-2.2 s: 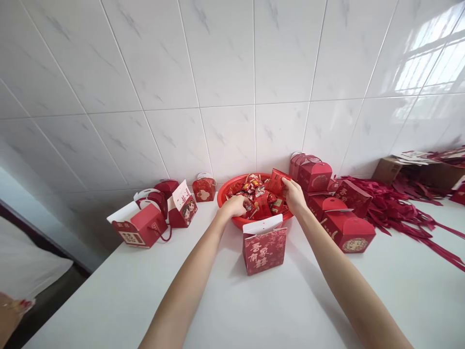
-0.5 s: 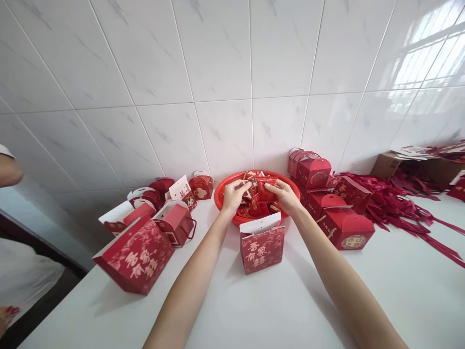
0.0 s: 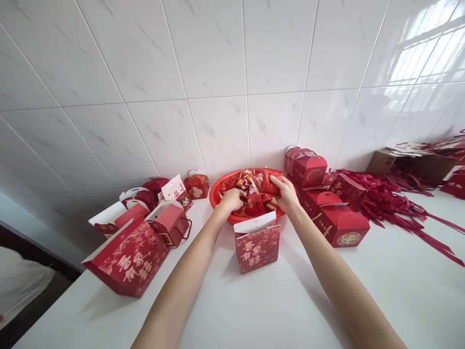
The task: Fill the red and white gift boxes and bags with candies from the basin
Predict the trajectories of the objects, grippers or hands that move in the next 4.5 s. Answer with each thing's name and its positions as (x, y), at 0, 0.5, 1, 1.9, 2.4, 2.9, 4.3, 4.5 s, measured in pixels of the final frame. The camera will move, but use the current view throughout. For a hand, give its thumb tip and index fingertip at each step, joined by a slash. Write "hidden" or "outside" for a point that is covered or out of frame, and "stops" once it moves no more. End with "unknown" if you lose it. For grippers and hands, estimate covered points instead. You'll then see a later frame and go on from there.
bunch of red candy packets: (271, 182) (272, 182) (273, 181) (281, 197) (262, 205) hidden hidden hidden
left hand: (241, 205)/(247, 199) (242, 212)/(242, 207) (246, 187)/(246, 181) (256, 220)/(255, 225) (261, 240)/(257, 218) (259, 240)/(263, 213) (247, 232)/(260, 203) (243, 224)/(258, 213)
right hand: (268, 175)/(270, 175) (271, 175)/(273, 175) (270, 174)/(269, 174) (279, 194)/(276, 190) (257, 204)/(250, 198) unknown

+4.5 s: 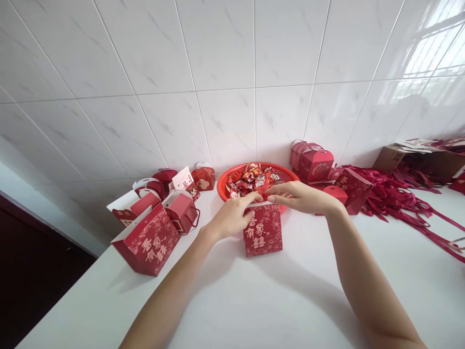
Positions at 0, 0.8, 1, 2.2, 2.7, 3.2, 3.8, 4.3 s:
red floral gift bag with gold characters: (263, 230) (300, 214) (329, 201) (375, 209) stops
red floral gift bag with gold characters: (147, 240) (147, 240) (147, 240) (147, 240) (156, 242) (209, 239) (253, 237) (250, 232)
left hand: (251, 213)/(265, 203) (254, 197)/(256, 206) (259, 204)/(257, 215) (259, 206)/(259, 208) (168, 205)/(167, 201) (203, 205)/(214, 197) (251, 208)/(253, 205) (247, 205)/(243, 206)
right hand: (268, 200)/(265, 205) (309, 188)/(312, 194) (349, 185)/(357, 192) (278, 251)/(270, 250) (269, 270)/(262, 273) (266, 271)/(258, 254) (275, 243)/(272, 229) (277, 243)/(275, 226)

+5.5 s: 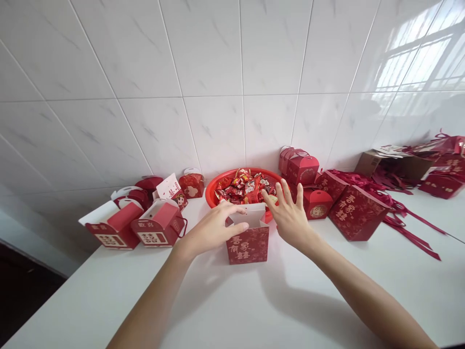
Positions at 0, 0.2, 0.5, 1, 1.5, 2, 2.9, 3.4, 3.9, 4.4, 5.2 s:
left hand: (248, 223)/(248, 213) (250, 224)/(251, 218) (243, 202)/(247, 197) unknown
right hand: (276, 218)/(262, 190) (273, 207)/(265, 188) (281, 213)/(260, 195) (253, 208)/(249, 195) (255, 204)/(253, 193) (260, 196)/(257, 191) (257, 194)/(252, 190) (261, 188)/(261, 189) (260, 188)/(261, 187) unknown

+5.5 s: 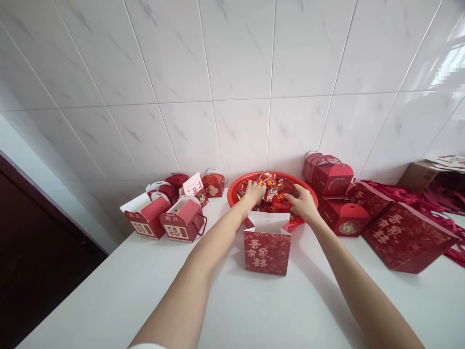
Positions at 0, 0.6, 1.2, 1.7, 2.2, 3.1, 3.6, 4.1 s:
handful of red wrapped candies: (288, 192) (288, 189) (291, 185) (296, 182) (297, 182) (309, 181) stops
left hand: (257, 199)/(263, 192) (265, 197)/(269, 195) (262, 192)/(266, 193) (260, 190)/(259, 198) (292, 190)/(286, 194) (271, 207)/(279, 203) (274, 206)/(275, 208) (279, 208)/(276, 207)
right hand: (284, 193)/(285, 192) (284, 193)/(284, 190) (286, 190)/(285, 186) (289, 185)/(289, 181) (289, 181)/(290, 180) (298, 176)/(306, 181) stops

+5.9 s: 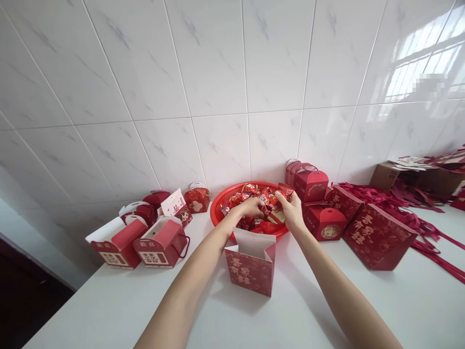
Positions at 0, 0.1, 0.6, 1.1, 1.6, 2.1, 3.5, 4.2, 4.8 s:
handful of red wrapped candies: (283, 193) (284, 193) (280, 196) (277, 198) (271, 201) (274, 198) (256, 225) (255, 214) hidden
left hand: (263, 216)/(261, 214) (261, 207)/(259, 207) (261, 196)/(258, 193) (263, 194)/(260, 190) (261, 189)/(264, 190) (258, 194)/(257, 180) (246, 257)/(252, 239) (245, 258)/(254, 233) (246, 259)/(255, 232)
right hand: (274, 191)/(281, 194) (275, 191)/(281, 193) (273, 192)/(276, 193) (269, 194)/(273, 195) (261, 202)/(263, 198) (266, 197)/(269, 194) (255, 233)/(256, 230) (252, 216)/(255, 217) (251, 232)/(251, 231)

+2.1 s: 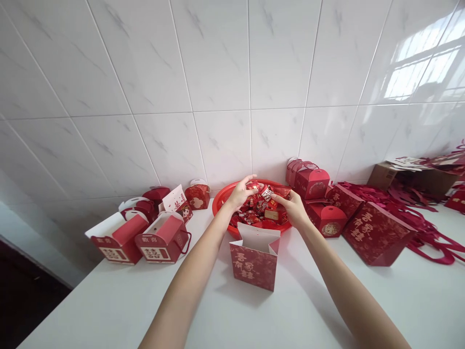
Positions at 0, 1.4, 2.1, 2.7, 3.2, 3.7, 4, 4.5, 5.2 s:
handful of red wrapped candies: (278, 195) (262, 221) (262, 209) hidden hidden hidden hidden hidden hidden
left hand: (261, 191)/(260, 177) (251, 251)/(257, 235) (251, 253)/(259, 229) (251, 254)/(260, 228) (254, 231)/(259, 229) (257, 232)/(262, 224) (254, 237)/(263, 226) (248, 236)/(257, 238) (254, 238)/(259, 229)
right hand: (271, 193)/(272, 190) (261, 228)/(261, 226) (258, 211)/(261, 212) (258, 227)/(258, 226) (273, 224)/(268, 219) (278, 229)/(276, 232) (279, 229)/(275, 232) (269, 230)/(274, 238) (270, 232)/(275, 238)

